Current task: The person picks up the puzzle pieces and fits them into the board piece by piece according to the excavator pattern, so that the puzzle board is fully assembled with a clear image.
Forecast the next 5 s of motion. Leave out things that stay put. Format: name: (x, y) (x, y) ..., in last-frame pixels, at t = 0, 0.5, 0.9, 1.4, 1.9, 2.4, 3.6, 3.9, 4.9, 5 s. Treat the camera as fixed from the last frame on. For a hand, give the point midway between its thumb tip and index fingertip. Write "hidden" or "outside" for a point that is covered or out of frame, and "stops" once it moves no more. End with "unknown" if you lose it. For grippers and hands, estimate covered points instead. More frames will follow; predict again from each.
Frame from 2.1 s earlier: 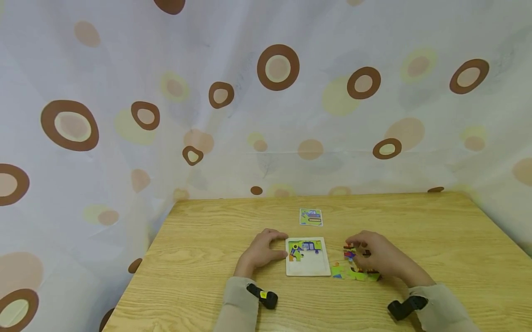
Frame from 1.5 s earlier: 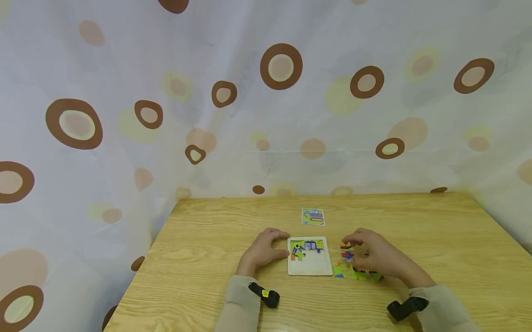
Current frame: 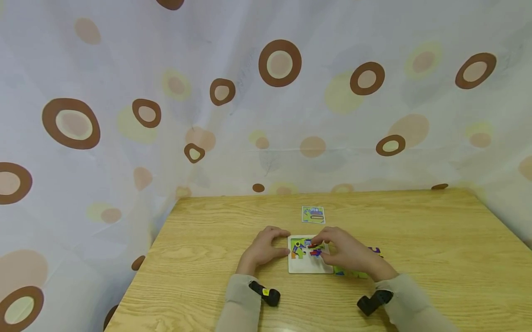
right hand: (319, 246) (315, 248) (314, 250) (312, 250) (312, 249) (312, 248) (312, 248) (313, 246) (335, 235) (338, 236)

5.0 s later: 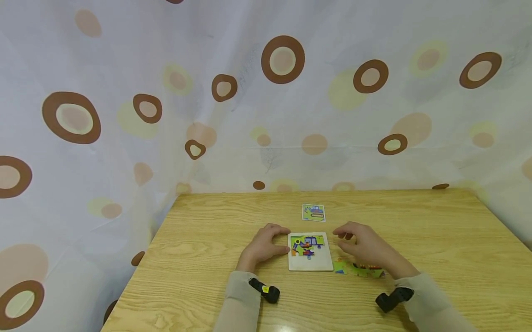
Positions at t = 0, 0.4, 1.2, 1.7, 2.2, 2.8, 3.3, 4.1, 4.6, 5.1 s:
purple and red edge puzzle piece: (374, 251) (374, 251) (374, 251) (375, 252) (375, 253) (365, 251) (351, 249) (326, 249) (320, 251) (319, 251)
right hand: (338, 235) (352, 237) (373, 246) (376, 249) (377, 251) (368, 249) (355, 247) (331, 248) (326, 247) (325, 248)

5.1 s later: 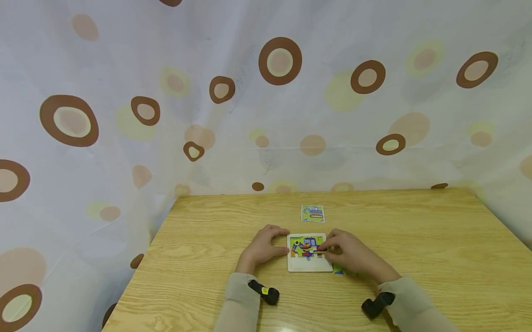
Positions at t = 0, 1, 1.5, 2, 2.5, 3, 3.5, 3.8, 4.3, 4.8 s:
right hand: (325, 249) (324, 246) (322, 248) (322, 250) (328, 247) (338, 252) (341, 261) (340, 263) (340, 263) (337, 258)

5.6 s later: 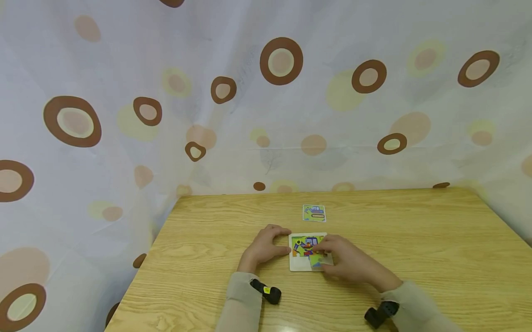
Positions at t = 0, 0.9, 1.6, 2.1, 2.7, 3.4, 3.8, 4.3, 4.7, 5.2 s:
green and blue corner puzzle piece: (317, 261) (301, 261) stops
right hand: (319, 255) (304, 258) (302, 258) (302, 260) (309, 259) (336, 257) (347, 261) (356, 266) (358, 268) (355, 262)

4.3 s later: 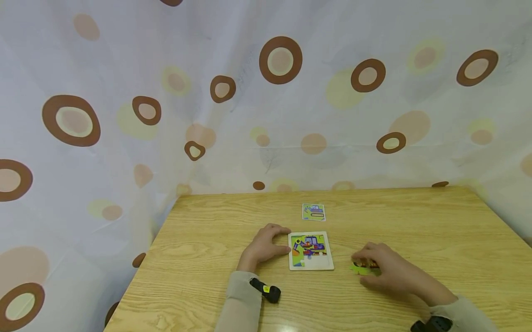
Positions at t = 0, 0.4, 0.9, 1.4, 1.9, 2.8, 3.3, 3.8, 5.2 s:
green edge puzzle piece with excavator track: (361, 268) (361, 270) (356, 266) (340, 263) (323, 260) (312, 260) (310, 261) stops
right hand: (355, 265) (357, 267) (354, 261) (341, 260) (325, 255) (314, 256) stops

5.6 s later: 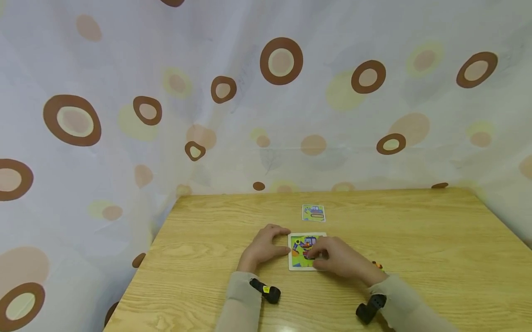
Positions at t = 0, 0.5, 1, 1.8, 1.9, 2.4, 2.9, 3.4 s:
green and orange corner puzzle piece: (378, 266) (378, 266) (378, 266) (376, 271) (375, 272) (358, 266) (339, 262) hidden
right hand: (314, 256) (332, 254) (359, 260) (374, 266) (372, 267) (357, 261) (339, 258) unknown

